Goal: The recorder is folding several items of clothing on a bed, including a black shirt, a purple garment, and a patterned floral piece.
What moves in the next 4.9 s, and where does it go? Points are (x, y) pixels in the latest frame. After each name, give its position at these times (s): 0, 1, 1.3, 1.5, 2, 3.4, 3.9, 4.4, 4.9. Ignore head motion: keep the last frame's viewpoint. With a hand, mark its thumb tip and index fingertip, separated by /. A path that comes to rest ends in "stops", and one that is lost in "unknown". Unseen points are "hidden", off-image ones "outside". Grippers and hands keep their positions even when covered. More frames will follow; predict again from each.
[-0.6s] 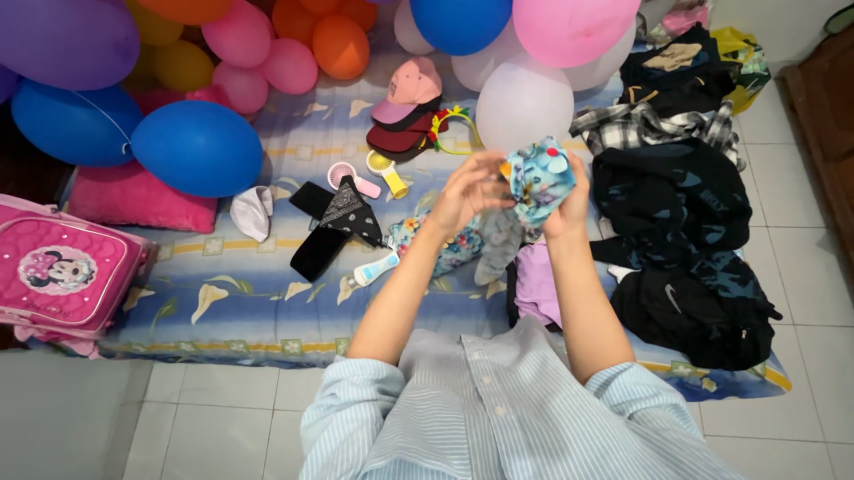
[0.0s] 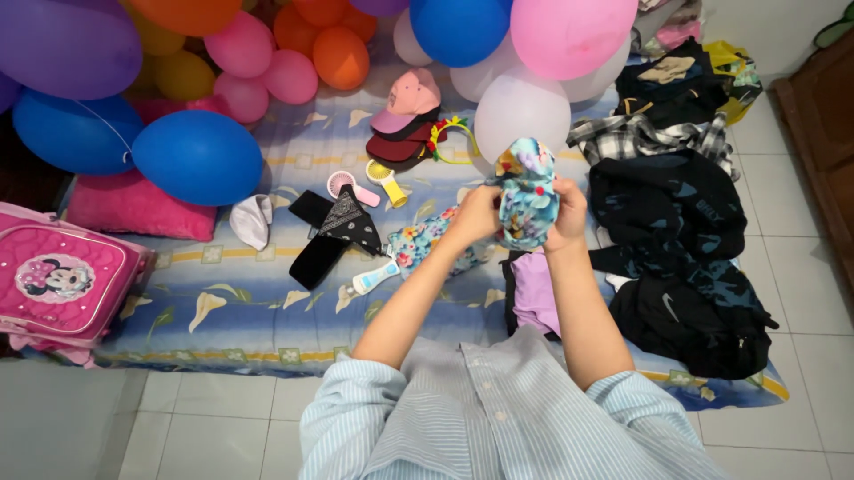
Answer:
light blue floral garment: (526, 196) (475, 174) (444, 188) (444, 181) (438, 208) (523, 203) (515, 192) (530, 171) (538, 193)
left hand: (513, 205)/(508, 202) (400, 137)/(411, 139) (341, 140)/(347, 127) (334, 138)/(331, 137) (327, 136)/(330, 137) (405, 258)/(404, 252) (459, 261)/(460, 254) (483, 243)/(483, 235) (458, 214)/(468, 208)
right hand: (555, 179)/(529, 167) (571, 169)/(552, 158) (574, 173)/(566, 173) (568, 169)/(564, 168) (543, 169)/(542, 157) (543, 135)/(541, 147) (559, 80)/(554, 94) (583, 59)/(572, 66) (591, 75)/(583, 90)

